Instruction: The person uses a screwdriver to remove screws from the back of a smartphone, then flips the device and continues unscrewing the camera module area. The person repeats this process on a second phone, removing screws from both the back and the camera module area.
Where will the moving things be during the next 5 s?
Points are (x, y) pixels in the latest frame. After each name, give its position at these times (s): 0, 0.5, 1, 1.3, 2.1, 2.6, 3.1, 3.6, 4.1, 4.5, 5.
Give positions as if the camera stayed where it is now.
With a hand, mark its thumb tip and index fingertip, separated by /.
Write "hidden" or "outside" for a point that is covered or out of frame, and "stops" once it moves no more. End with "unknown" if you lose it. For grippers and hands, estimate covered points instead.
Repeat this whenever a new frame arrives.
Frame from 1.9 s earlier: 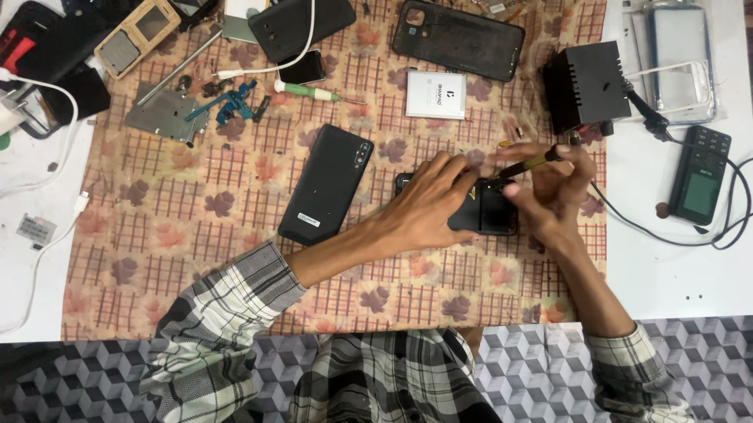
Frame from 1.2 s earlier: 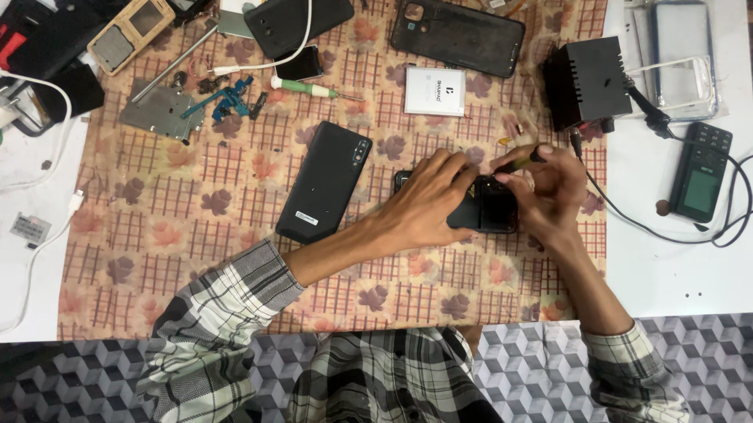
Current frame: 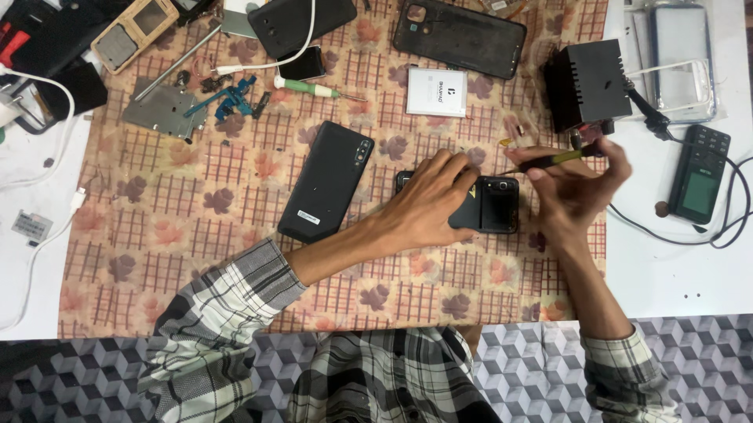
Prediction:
green and black precision screwdriver: (553, 159) (534, 159) (532, 160) (530, 163) (566, 162) (498, 177) (495, 175) (516, 163) (518, 163) (520, 162) (518, 176)
left hand: (467, 238)/(469, 171) (464, 237)/(469, 171) (466, 238)/(470, 171) (466, 237)/(469, 170) (468, 237)/(470, 167) (467, 238)/(467, 175) (466, 239)/(467, 173) (465, 238)/(467, 171) (465, 239)/(467, 171) (480, 238)/(470, 170) (486, 191)/(489, 184)
right hand: (529, 167)/(591, 141) (517, 168)/(569, 136) (516, 167)/(565, 137) (512, 171)/(560, 141) (533, 166)/(604, 141) (489, 183)/(495, 173) (484, 182)/(491, 169) (505, 172)/(509, 165) (507, 170)/(513, 160) (499, 170)/(512, 170) (492, 176)/(495, 176)

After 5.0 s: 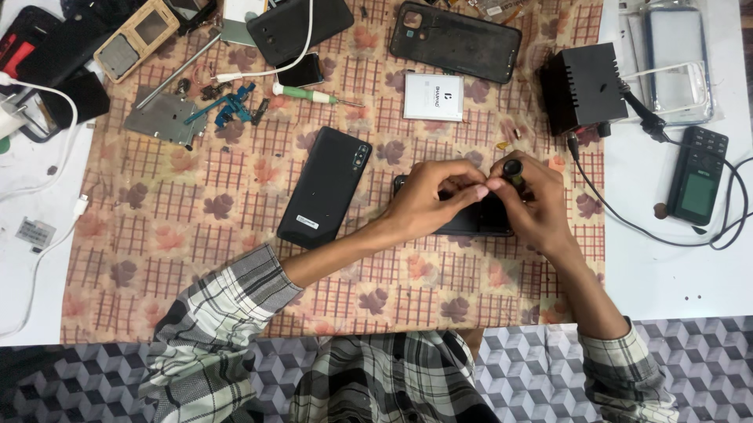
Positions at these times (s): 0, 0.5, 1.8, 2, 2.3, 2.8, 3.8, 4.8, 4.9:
green and black precision screwdriver: (516, 179) (512, 182) (565, 176) (565, 176) (562, 175) (558, 173) (553, 160) (565, 160) (562, 161)
left hand: (485, 194)/(488, 187) (476, 190)/(482, 190) (474, 178)/(481, 175) (474, 178)/(479, 174) (473, 178)/(480, 175) (475, 181)/(479, 176) (478, 194)/(479, 185) (473, 243)/(472, 178) (474, 243)/(473, 179)
right hand: (491, 180)/(493, 179) (486, 184)/(491, 183) (558, 179)/(557, 167) (561, 180)/(557, 170) (552, 175)/(555, 166) (547, 175)/(553, 165) (539, 157)/(604, 138) (549, 159)/(603, 133) (546, 161)/(599, 134)

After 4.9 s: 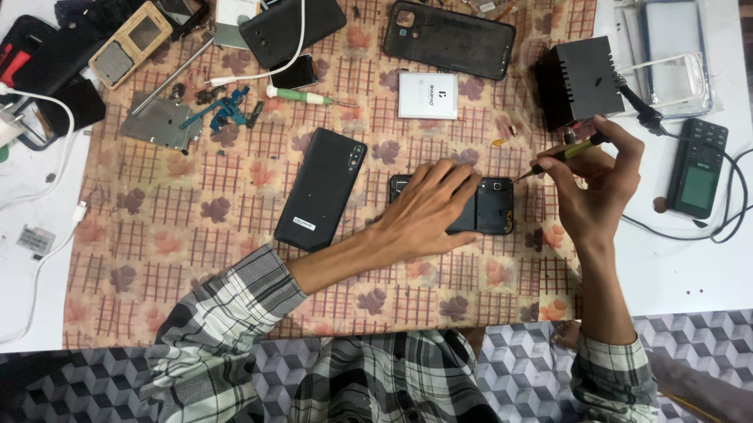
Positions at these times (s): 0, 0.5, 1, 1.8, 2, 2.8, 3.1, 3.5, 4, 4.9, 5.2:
green and black precision screwdriver: (561, 156) (560, 156) (559, 156) (556, 157) (554, 158) (548, 161) stops
right hand: (544, 156)/(598, 128) (543, 157)/(595, 128) (539, 160)/(593, 130) (538, 160)/(590, 131) (534, 160)/(581, 130) (533, 173)/(580, 139) (527, 180)/(579, 148) (523, 186)/(573, 157) (523, 179)/(573, 151) (531, 179)/(583, 146) (523, 179)/(574, 148)

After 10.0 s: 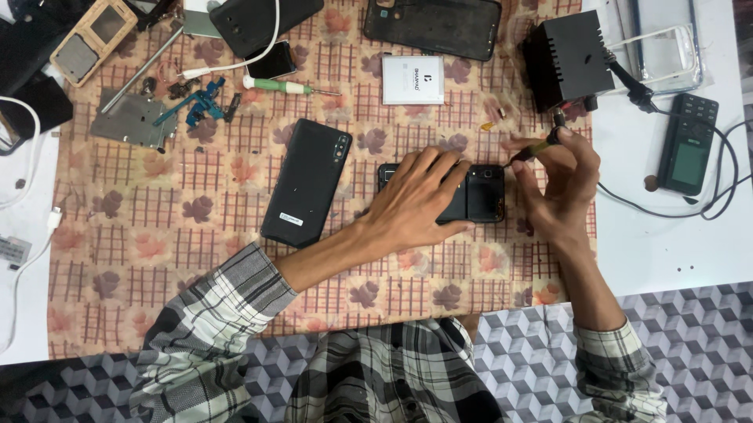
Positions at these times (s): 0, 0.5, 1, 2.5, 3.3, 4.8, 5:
green and black precision screwdriver: (532, 150) (538, 145) (531, 145) (362, 114) (298, 171) (536, 121) (529, 122)
left hand: (465, 230)/(457, 162) (466, 227)/(457, 157) (466, 228)/(456, 160) (456, 212)/(479, 157) (475, 214)/(475, 151) (467, 226)/(457, 159) (468, 227)/(456, 158)
right hand: (515, 169)/(561, 140) (512, 161)/(567, 131) (515, 162)/(564, 122) (357, 135)/(369, 66) (306, 189)/(277, 142) (514, 136)/(582, 86) (509, 135)/(573, 85)

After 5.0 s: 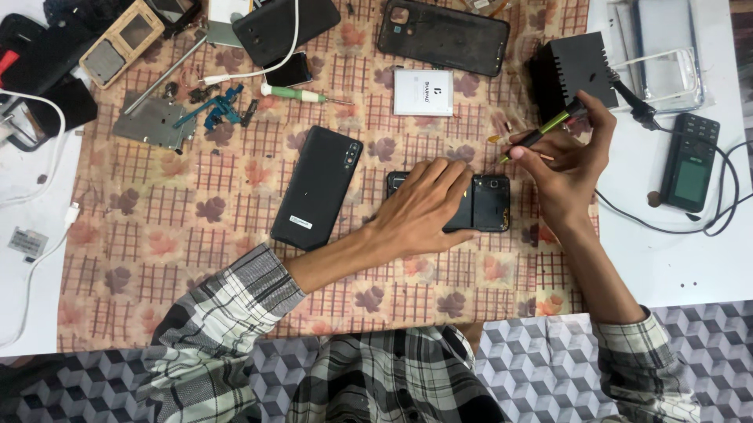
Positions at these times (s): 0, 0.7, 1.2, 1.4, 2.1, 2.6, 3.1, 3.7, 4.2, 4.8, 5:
left hand: (472, 238)/(462, 170) (471, 238)/(463, 171) (472, 238)/(463, 171) (472, 238)/(464, 170) (472, 238)/(465, 172) (472, 239)/(465, 173) (473, 238)/(466, 169) (471, 202)/(475, 173) (473, 193)/(469, 184) stops

